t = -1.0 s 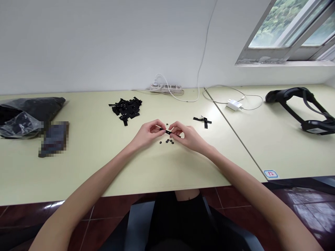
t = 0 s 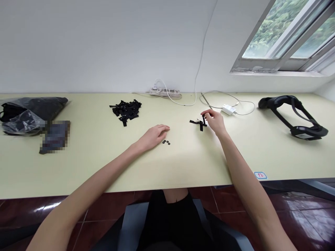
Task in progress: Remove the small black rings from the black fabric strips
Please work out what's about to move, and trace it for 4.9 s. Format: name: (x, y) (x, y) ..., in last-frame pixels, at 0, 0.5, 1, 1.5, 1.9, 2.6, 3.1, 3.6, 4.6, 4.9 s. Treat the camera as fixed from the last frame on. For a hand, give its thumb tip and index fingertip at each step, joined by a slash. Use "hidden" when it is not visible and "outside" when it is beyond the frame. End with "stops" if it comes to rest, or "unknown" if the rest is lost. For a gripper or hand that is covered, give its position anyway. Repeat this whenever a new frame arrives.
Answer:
black fabric strip: (204, 119) (198, 114) stops
black fabric strip: hidden hidden (134, 117) (140, 113) (163, 127) (164, 125) (165, 129) (164, 129) (166, 131) (168, 131)
left hand: (167, 132)/(172, 131) (156, 124)/(161, 125) (135, 118)/(135, 120) (138, 113)/(137, 113) (166, 127)/(162, 124) (165, 124)/(161, 125) (168, 129)/(164, 129) (169, 130)/(167, 129) (171, 131)/(169, 135) (172, 133)/(168, 137)
right hand: (207, 115)/(201, 115) (205, 114)/(197, 113) (200, 115)/(193, 115) (193, 117)/(186, 119) (168, 132)/(167, 130) (171, 130)/(172, 132) (173, 129)/(170, 133) (169, 132)/(171, 133) (170, 131)/(174, 139) (170, 132)/(171, 139)

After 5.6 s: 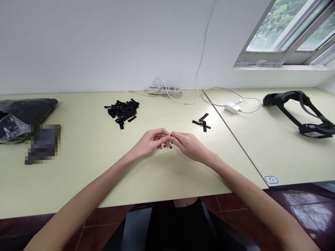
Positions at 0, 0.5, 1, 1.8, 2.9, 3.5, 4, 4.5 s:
black fabric strip: (170, 135) (173, 138) (173, 137) (171, 135) (169, 139) (168, 141) (169, 138) (195, 120)
left hand: (174, 136)/(172, 142) (174, 136)/(171, 143) (176, 137)/(172, 144) (172, 133)/(169, 138) (169, 139)/(167, 143) (168, 141)/(165, 146) (167, 136)/(166, 139) (154, 123)/(152, 126)
right hand: (170, 137)/(173, 145) (172, 134)/(174, 147) (173, 135)/(176, 149) (173, 134)/(179, 143) (169, 138)/(171, 141) (170, 141)/(172, 145) (172, 139)/(169, 139) (197, 117)/(195, 116)

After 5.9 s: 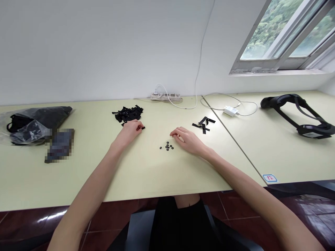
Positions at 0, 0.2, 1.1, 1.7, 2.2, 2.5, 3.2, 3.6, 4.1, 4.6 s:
black fabric strip: (142, 128) (144, 130) (173, 134) (169, 133) (170, 133) (170, 135) (172, 138) stops
left hand: (140, 128)/(142, 130) (145, 128)/(146, 130) (172, 136)/(170, 136) (172, 134)/(167, 138) (172, 135)/(168, 139) (173, 135)/(170, 139) (174, 136)/(172, 142) stops
right hand: (175, 135)/(170, 137) (175, 134)/(171, 137) (174, 132)/(173, 137) (170, 136)/(169, 141) (171, 136)/(172, 140) (170, 136)/(176, 141) (173, 134)/(178, 143) stops

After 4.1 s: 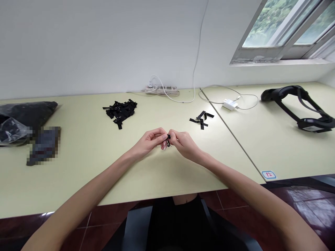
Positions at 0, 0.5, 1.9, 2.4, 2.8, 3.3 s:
black fabric strip: (169, 137) (169, 137) (165, 128) (167, 136) (167, 135) (203, 115)
small black ring: hidden hidden (160, 131) (164, 136) (176, 148) (176, 148)
left hand: (169, 135)/(166, 143) (169, 135)/(168, 143) (163, 131)/(161, 135) (166, 136)/(164, 140) (165, 134)/(162, 137) (155, 129)/(155, 131)
right hand: (169, 134)/(174, 144) (169, 133)/(174, 142) (170, 136)/(168, 139) (164, 136)/(166, 140) (169, 133)/(169, 137) (206, 110)/(203, 108)

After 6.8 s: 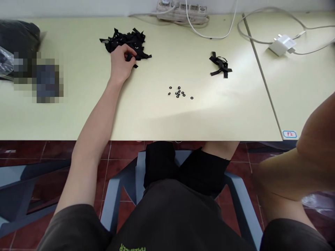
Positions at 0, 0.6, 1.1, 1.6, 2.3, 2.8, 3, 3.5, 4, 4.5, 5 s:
black fabric strip: hidden hidden hidden hidden hidden (117, 41) (120, 40) (180, 59) (181, 69) (183, 75) (184, 77)
left hand: (135, 61)/(136, 57) (137, 54)/(135, 55) (137, 54)/(138, 53) (125, 36)/(125, 48) (127, 45)/(125, 46) (125, 39)/(120, 42) (129, 37)/(123, 43) (178, 63)/(175, 65) (187, 69)/(181, 75) (189, 70)/(182, 82) (191, 71)/(182, 85)

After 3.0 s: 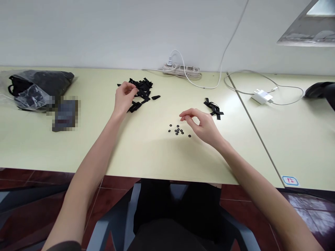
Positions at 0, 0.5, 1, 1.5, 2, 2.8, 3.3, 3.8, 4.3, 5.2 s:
black fabric strip: (134, 89) (180, 108) (181, 115) (182, 121) (183, 122) (184, 118) (181, 111) (182, 113) (183, 123) (215, 96)
small black ring: hidden hidden hidden hidden hidden hidden hidden (177, 114) (179, 122) hidden
left hand: (141, 87)/(136, 90) (178, 111)/(175, 111) (185, 118)/(180, 120) (187, 119)/(181, 126) (188, 120)/(181, 128) (188, 117)/(181, 124) (182, 113)/(176, 118) (181, 115)/(176, 120) (182, 123)/(176, 128) (162, 107)/(160, 110)
right hand: (186, 116)/(181, 119) (181, 121)/(174, 118) (179, 118)/(183, 122) (183, 116)/(188, 127) (182, 116)/(189, 129) (184, 111)/(188, 126) (180, 128)/(191, 132) (183, 121)/(188, 127) (181, 122)/(185, 130) (217, 98)/(213, 101)

